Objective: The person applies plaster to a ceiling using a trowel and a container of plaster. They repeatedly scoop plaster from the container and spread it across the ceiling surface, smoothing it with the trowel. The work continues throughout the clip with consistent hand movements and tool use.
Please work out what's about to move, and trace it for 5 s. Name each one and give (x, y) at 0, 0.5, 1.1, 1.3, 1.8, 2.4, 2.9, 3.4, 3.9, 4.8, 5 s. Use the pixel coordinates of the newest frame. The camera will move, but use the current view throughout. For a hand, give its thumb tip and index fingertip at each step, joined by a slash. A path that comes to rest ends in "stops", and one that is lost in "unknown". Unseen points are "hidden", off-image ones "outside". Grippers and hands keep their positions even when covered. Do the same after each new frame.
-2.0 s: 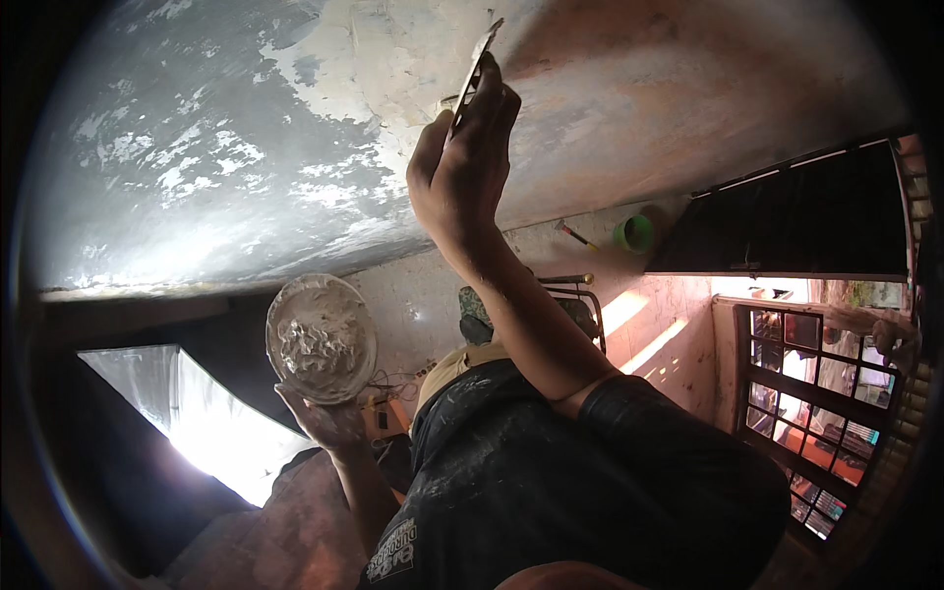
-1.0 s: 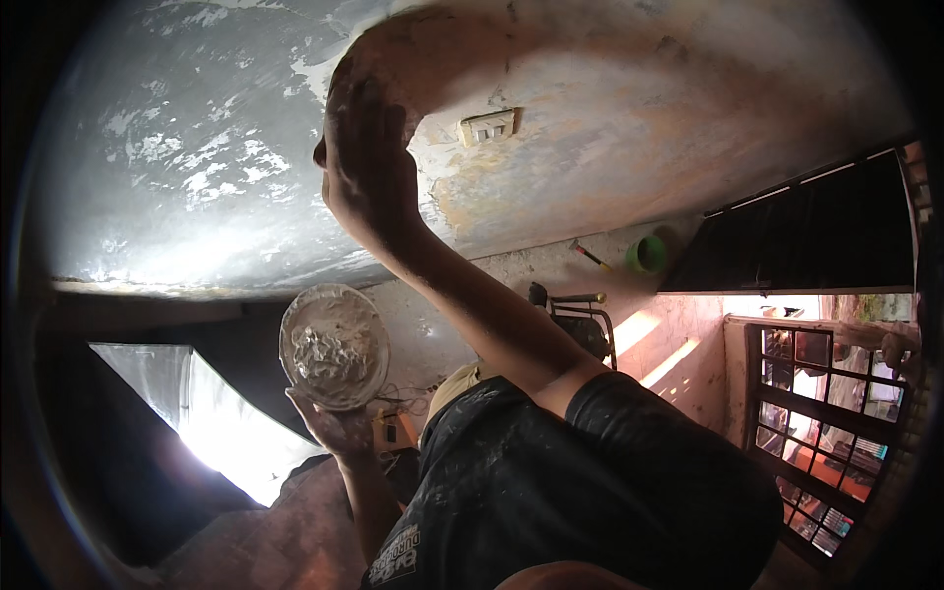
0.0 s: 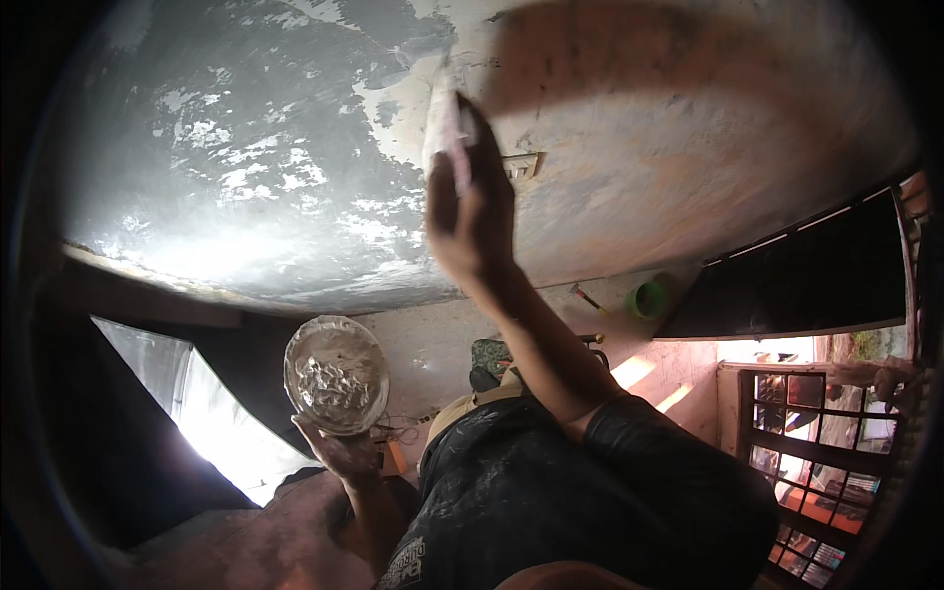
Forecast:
round plaster container: (336, 375) (344, 367) (346, 380) (346, 388) (341, 396) (341, 380) (338, 385) (342, 393) (334, 407) (342, 397) (348, 384)
red flat plaster scraper: (448, 125) (507, 182) (464, 189) (439, 174) (386, 244) (350, 205) (358, 151) (446, 196) (357, 229) (368, 230) (427, 279)
left hand: (298, 422)/(311, 387) (300, 413)/(316, 378) (310, 423)/(320, 392) (312, 432)/(322, 400) (311, 443)/(319, 409) (302, 422)/(318, 388) (301, 429)/(314, 395) (310, 438)/(318, 406) (306, 451)/(314, 422) (305, 438)/(316, 406) (310, 426)/(325, 393)
right hand: (441, 161)/(453, 102) (557, 169)/(557, 140) (460, 210)/(469, 179) (416, 197)/(436, 166) (384, 253)/(383, 227) (355, 239)/(352, 203) (354, 197)/(369, 161) (437, 217)/(451, 189) (358, 256)/(362, 228) (372, 261)/(372, 230) (436, 286)/(430, 266)

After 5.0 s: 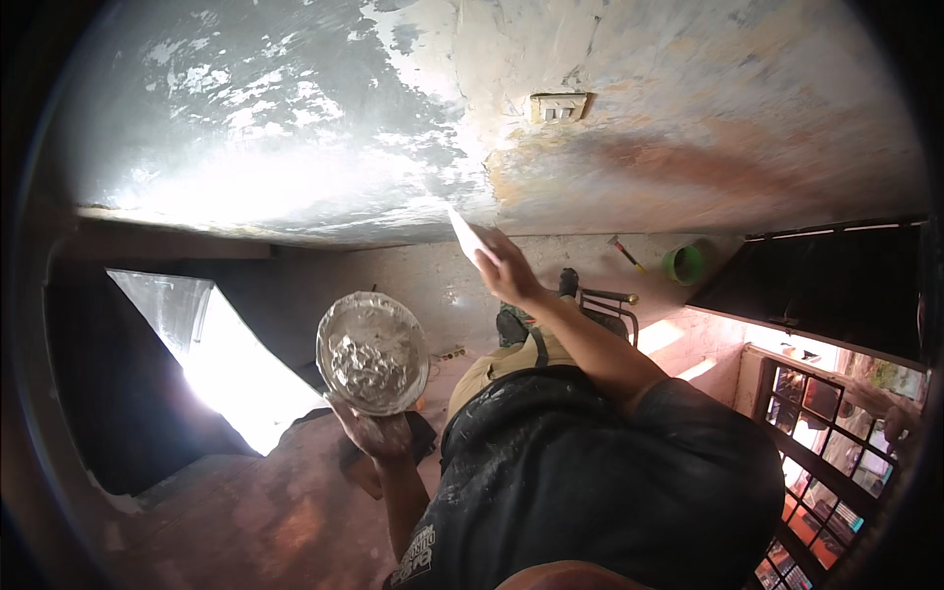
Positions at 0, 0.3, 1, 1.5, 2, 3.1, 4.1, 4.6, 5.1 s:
round plaster container: (373, 353) (412, 293) (392, 331) (387, 368) (391, 357) hidden (391, 351) stops
red flat plaster scraper: (470, 239) (586, 252) (503, 172) (380, 149) (495, 120) (428, 197) (500, 112) (451, 92) (422, 251)
left hand: (331, 398)/(349, 361) (352, 336)/(378, 298) (351, 376)/(362, 342) (356, 412)/(364, 385) (356, 402)/(361, 371) unknown
right hand: (480, 248)/(475, 224) (612, 237)/(605, 223) (497, 161)/(499, 153) (376, 169)/(389, 131) (466, 153)/(489, 111) (419, 208)/(423, 171) (459, 138)/(498, 93) (427, 139)/(441, 68) (430, 249)/(417, 220)

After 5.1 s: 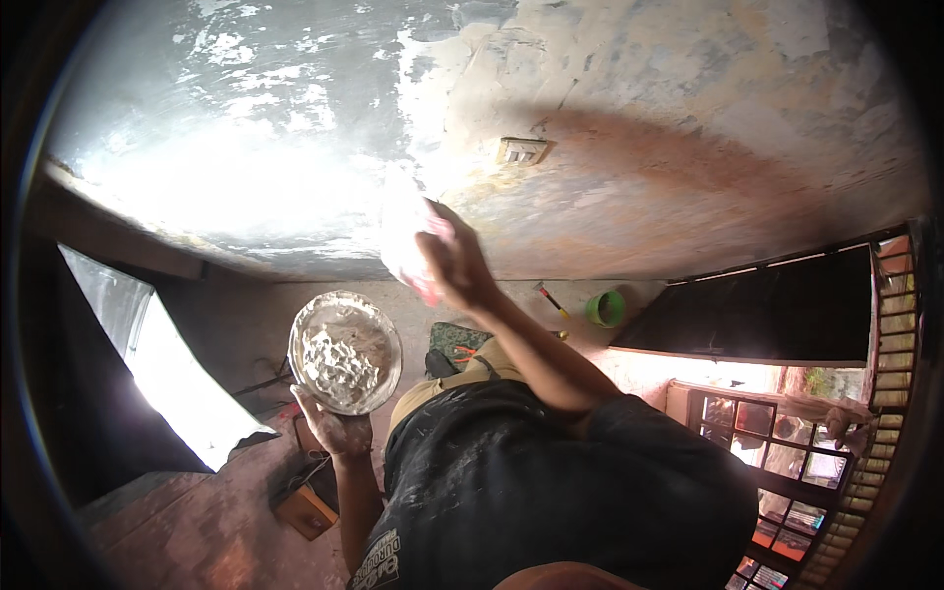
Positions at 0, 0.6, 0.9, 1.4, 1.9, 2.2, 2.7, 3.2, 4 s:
round plaster container: (345, 353) (349, 347) (346, 344) (377, 353) (422, 355) (418, 355) (430, 330) (448, 324) (465, 325)
red flat plaster scraper: (411, 240) (523, 279) (520, 297) (585, 365) (629, 361) (602, 351) (604, 353) (637, 333) (698, 336)
left hand: (296, 391)/(315, 357) (294, 380)/(318, 348) (290, 378)/(317, 346) (302, 374)/(346, 339) (336, 379)/(389, 343) (333, 373)/(378, 340) (344, 323)/(400, 303) (344, 331)/(415, 298) (328, 364)/(404, 296)
right hand: (421, 237)/(409, 211) (553, 283)/(536, 254) (552, 299)/(537, 268) (613, 376)/(607, 346) (638, 381)/(657, 345) (607, 369)/(612, 354) (603, 377)/(613, 367) (646, 348)/(647, 339) (682, 366)/(696, 359)

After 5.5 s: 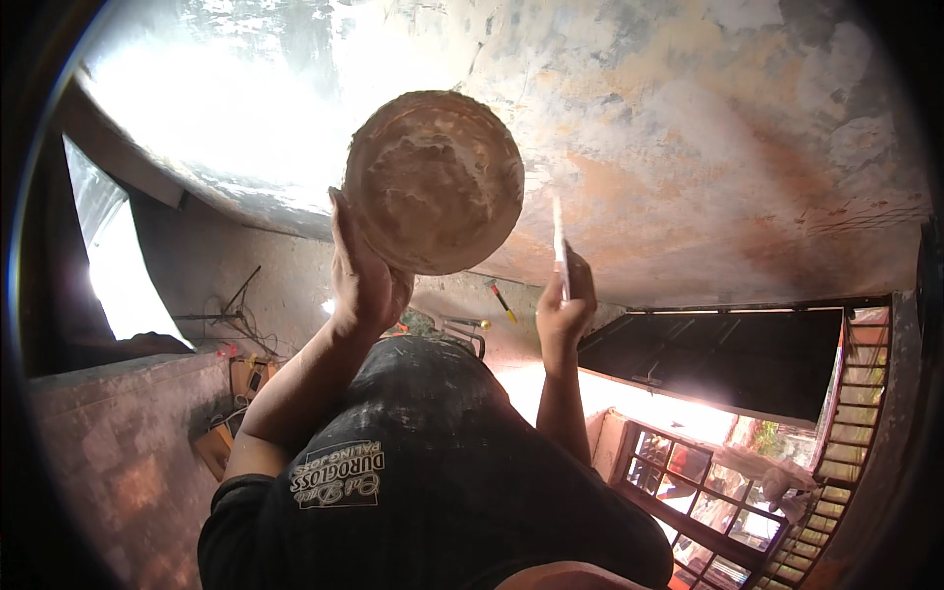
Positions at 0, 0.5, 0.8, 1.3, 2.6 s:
round plaster container: (434, 181) (454, 187) (464, 193) (462, 182) (420, 179)
red flat plaster scraper: (561, 248) (604, 272) (581, 268) hidden (521, 212)
left hand: (329, 193)/(385, 163) (352, 201)/(414, 172) (360, 206)/(424, 175) (327, 201)/(406, 169) (332, 139)/(370, 136)
right hand: (563, 264)/(564, 246) (576, 289)/(605, 280) (541, 275)/(565, 252) (510, 278)/(525, 250) (557, 237)/(526, 208)

